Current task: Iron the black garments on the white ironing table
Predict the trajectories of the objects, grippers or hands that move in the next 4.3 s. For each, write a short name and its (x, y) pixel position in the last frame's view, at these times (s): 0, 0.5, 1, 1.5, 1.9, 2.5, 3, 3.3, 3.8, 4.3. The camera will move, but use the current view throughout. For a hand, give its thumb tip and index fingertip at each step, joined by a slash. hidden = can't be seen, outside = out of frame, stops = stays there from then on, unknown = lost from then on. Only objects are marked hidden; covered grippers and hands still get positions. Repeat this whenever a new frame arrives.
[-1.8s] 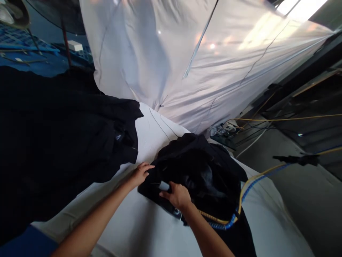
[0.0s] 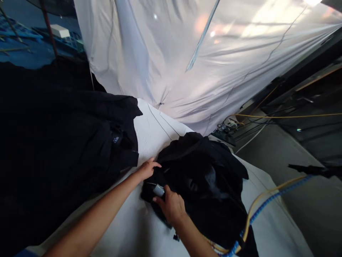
steam iron with grey handle: (165, 206) (167, 204) (171, 198) (184, 194) (175, 206) (169, 196) (188, 222) (220, 236) (239, 256) outside
black garment: (200, 186) (201, 186) (200, 183) (200, 178) (196, 184) (195, 184) (187, 183) stops
left hand: (152, 170)/(161, 167) (160, 156)/(160, 153) (154, 161)/(153, 153) (149, 177)/(146, 170) (140, 194)/(136, 195) (143, 170)/(141, 172) (144, 172)/(140, 170) (170, 208)/(171, 203) (173, 215)/(180, 221) (195, 223)/(198, 211)
right hand: (156, 197)/(163, 193) (160, 194)/(166, 191) (163, 190)/(170, 187) (173, 186)/(178, 183) (161, 201)/(168, 194) (159, 183)/(167, 183) (171, 210)/(178, 203) (204, 221)/(207, 215) (219, 242)/(220, 232) (246, 254)/(244, 245)

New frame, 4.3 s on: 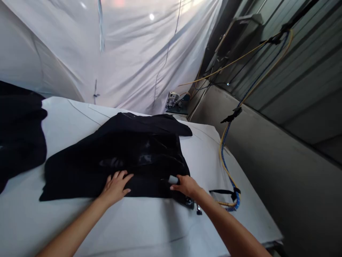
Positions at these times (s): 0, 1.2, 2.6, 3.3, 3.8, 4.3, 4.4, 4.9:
steam iron with grey handle: (182, 191) (212, 177) stops
black garment: (126, 157) (143, 153) (139, 179) (138, 170) (141, 174) (148, 186) (145, 178) (94, 172)
left hand: (127, 187)/(133, 175) (132, 130)/(140, 120) (126, 144)/(131, 142) (104, 145)/(100, 138) unknown
right hand: (172, 187)/(177, 181) (176, 141)/(175, 132) (169, 149)/(166, 146) (165, 136)/(173, 127) (155, 158)/(159, 144) (187, 166)/(188, 148) (183, 157)/(185, 145) (116, 166)/(113, 157)

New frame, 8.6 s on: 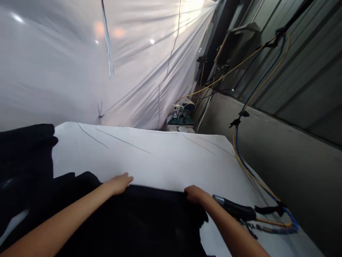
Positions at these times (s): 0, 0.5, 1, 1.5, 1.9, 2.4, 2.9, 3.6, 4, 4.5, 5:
steam iron with grey handle: (235, 212) (235, 212) (235, 212) (235, 212) (235, 212) (235, 212) (235, 212) (235, 212) (220, 206) (209, 180) (206, 177)
black garment: (139, 223) (140, 198) (135, 191) (137, 188) (143, 187) (143, 188) (143, 189) (141, 191) stops
left hand: (126, 187)/(129, 188) (136, 163)/(136, 165) (157, 172)/(160, 167) (176, 179)/(177, 169) (188, 185)/(186, 171) (193, 198)/(189, 173) (190, 200)/(190, 177) (192, 198)/(191, 180) (194, 197)/(193, 178) (192, 197)/(184, 172) (179, 193)/(170, 171)
right hand: (191, 200)/(186, 196) (187, 174)/(185, 172) (187, 167)/(186, 167) (192, 168)/(188, 165) (195, 172)/(192, 171) (190, 169)/(189, 166) (194, 168)/(192, 167) (199, 174)/(200, 170) (225, 214)/(220, 209) (199, 173)/(202, 174) (197, 175)/(199, 175)

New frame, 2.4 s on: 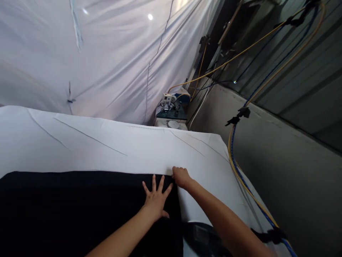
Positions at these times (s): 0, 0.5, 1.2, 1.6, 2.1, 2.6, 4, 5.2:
steam iron with grey handle: (209, 239) (209, 239) (209, 239) (205, 243) (195, 199) (191, 194) (187, 193) (185, 188)
black garment: (94, 214) (95, 216) (86, 222) (86, 222) (86, 222) (86, 222) (86, 222) (48, 231)
left hand: (171, 219)/(172, 183) (168, 219)/(172, 187) (170, 220)/(173, 191) (172, 220)/(175, 191) (170, 217)/(165, 180) (155, 211)/(148, 178) (152, 182)/(152, 174) (142, 172)/(141, 172)
right hand: (174, 176)/(173, 172) (178, 175)/(177, 173) (184, 185)/(185, 179) (211, 255)/(205, 240) (182, 188)/(187, 187) (179, 189)/(184, 187) (174, 187)/(181, 185) (177, 182)/(181, 178)

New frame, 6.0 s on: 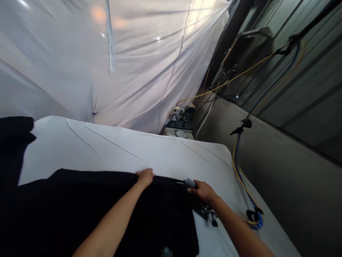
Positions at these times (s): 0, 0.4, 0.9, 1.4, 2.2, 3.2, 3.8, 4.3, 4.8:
steam iron with grey handle: (198, 198) (201, 200) (188, 182) (170, 179) (164, 178) (132, 172) (122, 167) (100, 164) (99, 161)
black garment: (110, 216) (111, 215) (111, 213) (115, 213) (112, 218) (80, 214) (64, 204) (64, 192) (61, 196)
left hand: (153, 173)/(152, 176) (154, 173)/(151, 176) (144, 173)/(144, 176) (139, 172)/(135, 174) (123, 169)/(118, 171) (107, 168)/(107, 169) (79, 166)/(78, 165) (73, 163)/(74, 163) (59, 166)/(62, 167)
right hand: (188, 189)/(193, 188) (191, 190)/(195, 190) (179, 176)/(184, 176) (161, 178)/(166, 174) (155, 177)/(161, 172) (122, 171)/(130, 168) (114, 167)/(121, 164) (90, 164)/(99, 161) (85, 158)/(96, 157)

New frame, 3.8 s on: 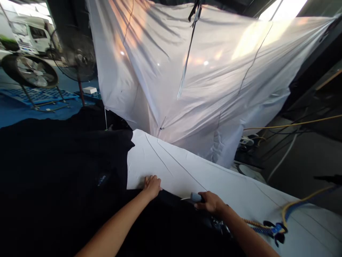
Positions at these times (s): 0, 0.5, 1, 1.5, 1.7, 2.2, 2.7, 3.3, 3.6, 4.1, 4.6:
steam iron with grey handle: (205, 209) (185, 196) (181, 192) (212, 211) (211, 218) (180, 202) (172, 202) (172, 194) (165, 191) (161, 197) (168, 193)
black garment: (158, 230) (156, 216) (157, 221) (167, 240) (167, 240) (166, 238) (163, 236) (159, 232) stops
left hand: (162, 188)/(160, 186) (156, 183)/(156, 182) (148, 183)/(148, 183) (147, 183)/(145, 185) (147, 183)/(146, 184) (148, 182)/(148, 184) (148, 180)/(148, 183) (148, 178)/(147, 181) (140, 165)/(143, 163) (139, 162)/(141, 160) (139, 167)/(142, 165)
right hand: (197, 205)/(199, 202) (177, 193)/(180, 191) (171, 184)/(175, 184) (202, 208)/(207, 206) (202, 215)/(207, 212) (170, 198)/(176, 194) (163, 205)/(169, 198) (161, 190)/(168, 188) (154, 187)/(162, 186) (151, 200)/(158, 193) (158, 191)/(165, 188)

